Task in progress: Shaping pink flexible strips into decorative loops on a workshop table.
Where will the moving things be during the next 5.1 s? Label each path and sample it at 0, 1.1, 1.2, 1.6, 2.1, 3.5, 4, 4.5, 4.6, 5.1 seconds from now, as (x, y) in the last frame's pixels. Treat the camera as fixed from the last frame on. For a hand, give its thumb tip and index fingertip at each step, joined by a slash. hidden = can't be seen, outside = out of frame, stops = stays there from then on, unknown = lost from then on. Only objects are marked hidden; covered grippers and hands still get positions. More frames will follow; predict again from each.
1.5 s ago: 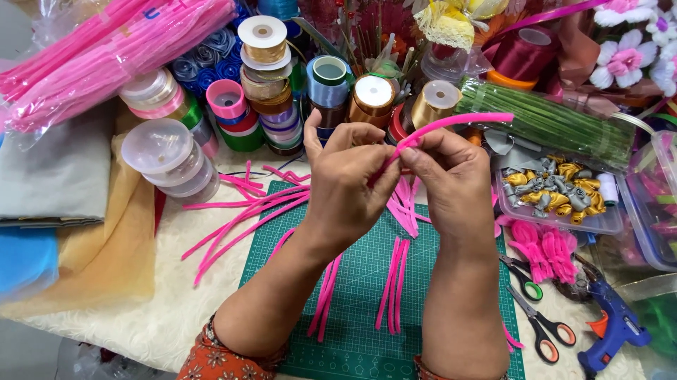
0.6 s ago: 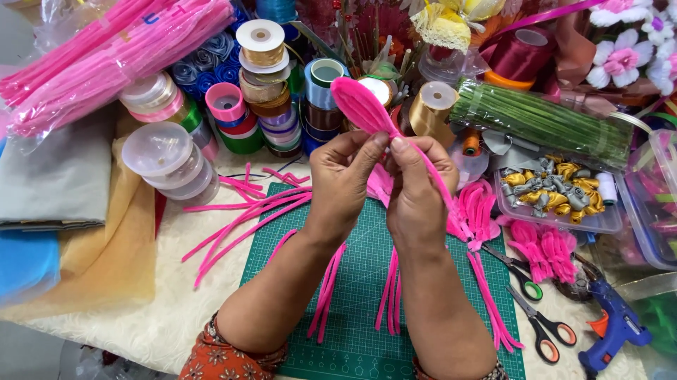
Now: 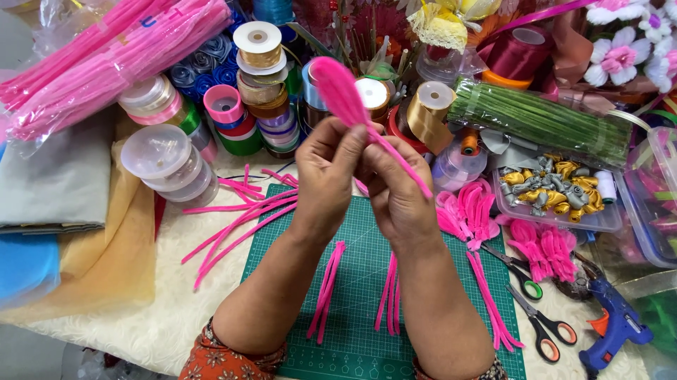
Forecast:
pink pipe cleaner petal loop: (343, 97) (401, 120) (401, 120) (408, 127) (410, 139) (418, 148) (410, 145) (424, 144) (422, 146) (440, 143)
left hand: (365, 125)/(371, 126) (387, 140)/(388, 145) (387, 139)/(390, 146) (393, 144)/(390, 152) (396, 153)/(392, 161) (402, 165)/(398, 169) (398, 161)/(394, 166) (401, 169)/(401, 170) (401, 171)/(399, 175) (412, 160)/(402, 161)
right hand: (368, 146)/(368, 145) (392, 139)/(398, 139) (391, 135)/(398, 140) (398, 133)/(408, 136) (418, 128)/(425, 130) (398, 138)/(412, 148) (414, 127)/(424, 136) (432, 124)/(442, 133) (431, 125)/(442, 135) (455, 118)/(465, 133)

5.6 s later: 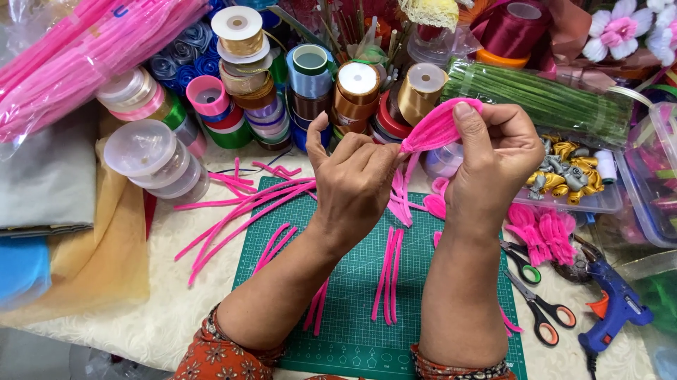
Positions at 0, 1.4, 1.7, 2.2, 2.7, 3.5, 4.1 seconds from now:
pink pipe cleaner petal loop: (436, 127) (382, 97) (359, 97) (363, 104) (431, 110) (378, 184) (364, 190)
left hand: (405, 147)/(399, 150) (381, 138)/(383, 134) (381, 139)/(388, 145) (383, 141)/(388, 149) (385, 147)/(383, 149) (80, 178)/(76, 149) (97, 161)/(103, 140)
right hand: (458, 101)/(468, 113) (387, 136)/(386, 132) (376, 143)/(382, 126) (379, 138)/(382, 125) (436, 110)/(434, 102) (404, 185)/(399, 181) (345, 257)/(323, 262)

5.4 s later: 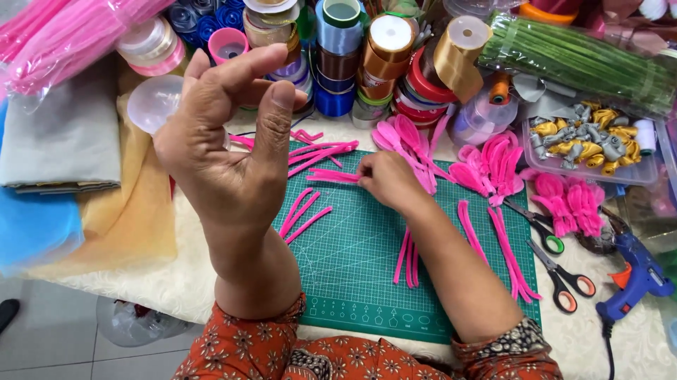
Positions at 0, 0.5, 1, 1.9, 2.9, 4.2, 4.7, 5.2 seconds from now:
small bunch of pink pipe cleaners: (338, 177) (378, 185) stops
pink pipe cleaner strip: hidden (343, 147) (402, 68) (357, 93) (439, 111) (444, 110) (423, 97) (255, 52)
left hand: (284, 81)/(276, 55) (334, 67)/(327, 42) (422, 97)/(418, 77) (337, 50)/(344, 34) (396, 119)/(427, 97) (422, 123)/(426, 104) (398, 89)/(404, 65) (248, 50)/(243, 3)
right hand: (358, 182)/(358, 181) (361, 150)/(361, 150) (423, 98)/(427, 95) (398, 130)/(395, 135) (460, 106)/(472, 76) (493, 98)/(487, 94) (469, 108)/(468, 101) (358, 183)/(354, 189)

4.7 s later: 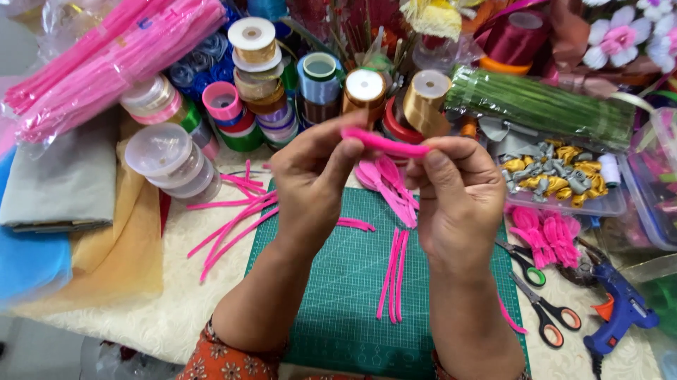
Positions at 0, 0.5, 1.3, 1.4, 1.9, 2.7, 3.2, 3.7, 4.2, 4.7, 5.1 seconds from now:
pink pipe cleaner strip: (386, 145) (238, 111) (299, 119) (326, 126) (321, 129) (304, 128) (374, 176) (376, 177) (367, 180) (357, 181) (334, 158)
pink pipe cleaner strip: hidden (319, 219) (354, 138) (369, 144) (362, 141) (350, 153) (410, 153) (410, 154) (421, 152) (419, 152) (408, 144)
left hand: (359, 140)/(365, 120) (232, 111)/(229, 73) (334, 120)/(333, 116) (361, 127)/(361, 113) (363, 126)/(363, 121) (342, 124)/(338, 101) (385, 165)/(401, 135) (378, 168)/(400, 136) (397, 175)/(398, 137) (392, 164)/(389, 145) (386, 157)/(373, 126)
right hand: (430, 152)/(430, 146) (346, 218)/(342, 224) (363, 153)/(367, 151) (373, 155)/(378, 148) (382, 146)/(379, 142) (377, 173)/(380, 171) (427, 143)/(437, 117) (431, 142)/(432, 134) (465, 135)/(462, 132) (465, 138)/(460, 134) (455, 142)/(457, 136)

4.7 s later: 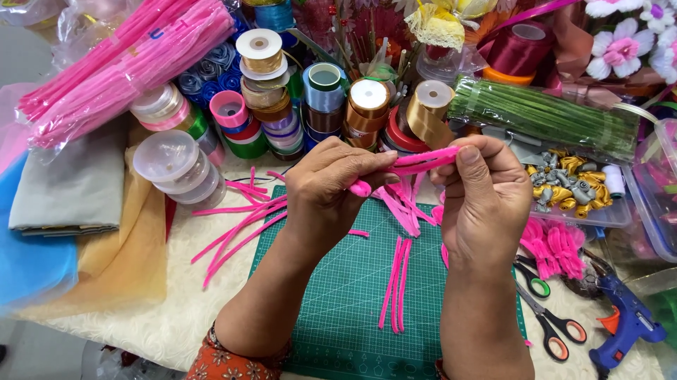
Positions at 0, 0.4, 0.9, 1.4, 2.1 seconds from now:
pink pipe cleaner strip: (360, 189) (337, 166) (340, 159) (358, 168) (412, 175)
pink pipe cleaner strip: (421, 161) (410, 154) (377, 153) (395, 185) (417, 170)
left hand: (394, 173)/(392, 155) (389, 166)/(376, 136) (387, 161)/(393, 153) (397, 185)/(408, 156) (408, 202)/(417, 195)
right hand: (467, 148)/(462, 144) (457, 152)/(459, 146) (393, 164)/(400, 149) (411, 154)/(411, 154) (455, 148)/(450, 144)

